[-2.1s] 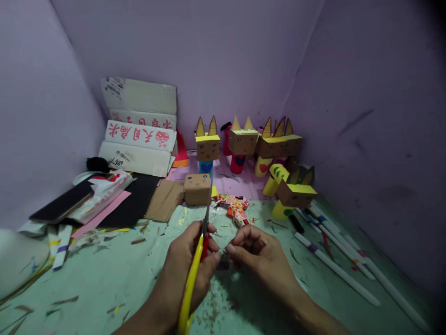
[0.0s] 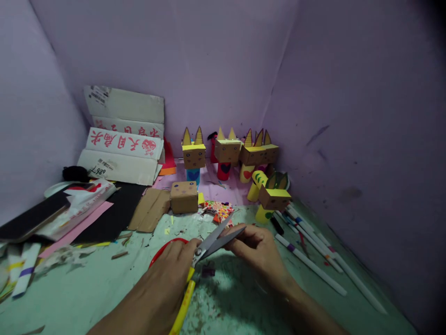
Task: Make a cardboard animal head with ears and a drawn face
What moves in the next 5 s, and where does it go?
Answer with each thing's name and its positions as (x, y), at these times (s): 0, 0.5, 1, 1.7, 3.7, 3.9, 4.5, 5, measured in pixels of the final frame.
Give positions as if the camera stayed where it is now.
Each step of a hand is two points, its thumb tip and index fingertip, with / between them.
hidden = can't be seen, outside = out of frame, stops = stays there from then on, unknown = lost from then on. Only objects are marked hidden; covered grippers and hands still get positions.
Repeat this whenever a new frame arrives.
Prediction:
scissors with yellow and red handles: (193, 265) (196, 267) (195, 270) (197, 270) (187, 258) (193, 262) (196, 267) (196, 267)
left hand: (192, 287)/(206, 244) (190, 282)/(206, 247) (192, 278)/(207, 257) (194, 289)/(209, 254) (187, 269)/(203, 242) (188, 274)/(203, 242) (182, 283)/(202, 247) (190, 278)/(205, 250)
right hand: (223, 241)/(223, 243) (225, 246)/(224, 244) (220, 250)/(222, 249) (230, 247)/(229, 246) (226, 237)/(225, 240) (227, 235)/(226, 238) (220, 249)/(221, 246) (218, 248)/(219, 255)

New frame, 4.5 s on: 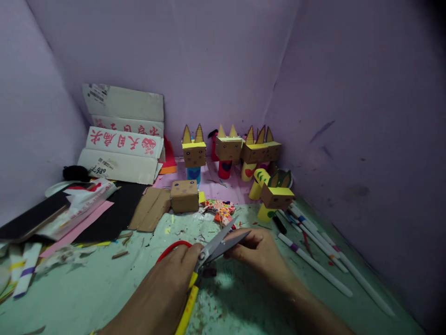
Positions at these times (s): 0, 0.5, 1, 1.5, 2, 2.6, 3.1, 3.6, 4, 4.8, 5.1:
scissors with yellow and red handles: (197, 267) (196, 267) (197, 268) (197, 269) (197, 270) (197, 270) (196, 270) (196, 270) (186, 259) stops
left hand: (183, 283)/(203, 247) (190, 278)/(205, 250) (191, 278)/(207, 257) (187, 281)/(205, 254) (183, 281)/(205, 255) (177, 287)/(203, 253) (175, 286)/(202, 258) (179, 281)/(201, 264) (164, 267)/(187, 241) stops
right hand: (221, 250)/(222, 246) (218, 249)/(220, 256) (221, 249)/(220, 255) (221, 249)/(218, 254) (224, 251)/(222, 252) (224, 252)/(224, 251) (225, 250)/(226, 249) (225, 251)/(227, 248) (223, 256)/(222, 264) (227, 235)/(222, 234) (232, 235)/(224, 241)

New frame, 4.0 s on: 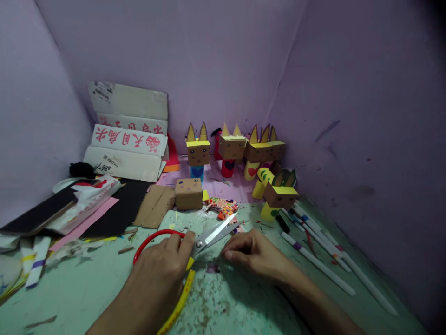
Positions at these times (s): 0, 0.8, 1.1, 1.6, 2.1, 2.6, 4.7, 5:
scissors with yellow and red handles: (191, 255) (190, 254) (192, 255) (188, 255) (188, 254) (193, 258) hidden (182, 251)
tiny paper piece: hidden hidden hidden (228, 233) (224, 236) (208, 258) hidden (216, 242)
left hand: (169, 262)/(192, 238) (170, 259)/(191, 238) (171, 260)/(193, 240) (188, 263)/(200, 254) (192, 254)/(199, 254) (204, 257)/(205, 253) unknown
right hand: (227, 252)/(226, 260) (232, 232)/(226, 231) (236, 232)/(229, 237) (226, 237)/(232, 238) (225, 237)/(223, 238) (209, 260)/(206, 267) (233, 224)/(230, 242) (218, 240)/(212, 247)

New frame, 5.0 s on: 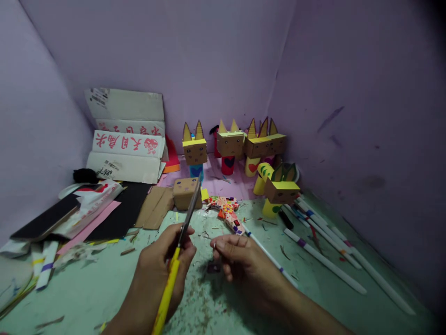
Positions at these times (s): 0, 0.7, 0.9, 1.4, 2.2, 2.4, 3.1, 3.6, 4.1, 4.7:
scissors with yellow and red handles: (177, 253) (181, 252) (172, 254) (147, 237) (149, 234) (148, 233) (148, 234) (151, 234) stops
tiny paper piece: (212, 243) (210, 241) (220, 233) (237, 224) hidden hidden hidden hidden hidden (222, 248)
left hand: (194, 244)/(194, 238) (208, 256)/(199, 241) (201, 250)/(190, 234) (175, 234)/(168, 221) (172, 229)/(168, 222) (173, 229)/(168, 223) (172, 230)/(168, 224) (175, 234)/(171, 223) (171, 233)/(169, 223) (176, 237)/(173, 227)
right hand: (213, 241)/(209, 247) (212, 240)/(217, 252) (222, 232)/(223, 240) (241, 226)/(238, 228) (227, 281)/(220, 278) (226, 286)/(216, 273) (225, 273)/(211, 262) (219, 270)/(212, 275) (224, 270)/(220, 276) (220, 244)/(230, 249)

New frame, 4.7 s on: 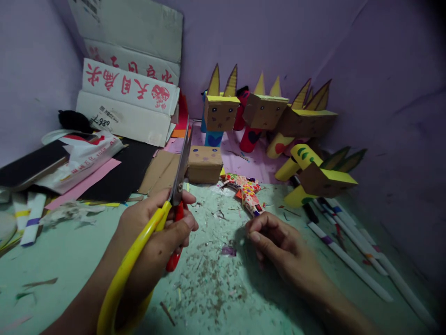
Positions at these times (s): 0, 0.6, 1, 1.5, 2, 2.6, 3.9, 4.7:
scissors with yellow and red handles: (166, 210) (196, 241) (216, 249) (217, 251) (204, 236) (206, 239) (207, 239) (210, 242)
tiny paper piece: (247, 234) (237, 242) (234, 254) (232, 259) (229, 250) (232, 255) (234, 256) (237, 255)
left hand: (197, 217)/(190, 202) (216, 237)/(215, 224) (227, 254)/(230, 239) (231, 253)/(233, 237) (232, 243)/(223, 222) (235, 246)/(224, 225) (235, 247)/(227, 225) (245, 249)/(232, 227)
right hand: (248, 231)/(255, 237) (240, 240)/(255, 239) (237, 251)/(257, 248) (233, 256)/(250, 249) (229, 254)/(227, 243) (240, 256)/(228, 256) (231, 259)/(234, 253) (234, 253)/(238, 255)

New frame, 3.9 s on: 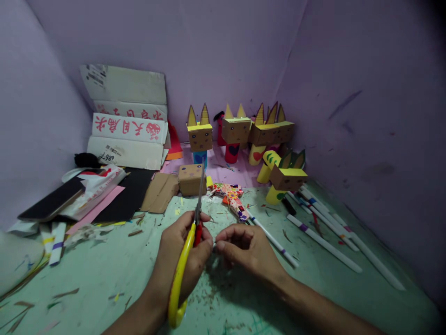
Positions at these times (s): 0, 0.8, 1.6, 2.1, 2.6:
scissors with yellow and red handles: (193, 234) (194, 235) (195, 235) (202, 242) (216, 247)
tiny paper piece: (215, 245) (217, 243) (216, 241) (238, 220) hidden
left hand: (215, 237)/(209, 223) (220, 236)/(211, 223) (221, 235)/(212, 223) (203, 247)/(217, 220) (203, 265)/(219, 226)
right hand: (211, 246)/(217, 244) (214, 242)/(218, 244) (212, 242)/(218, 244) (238, 217)/(241, 223) (233, 228)/(238, 229)

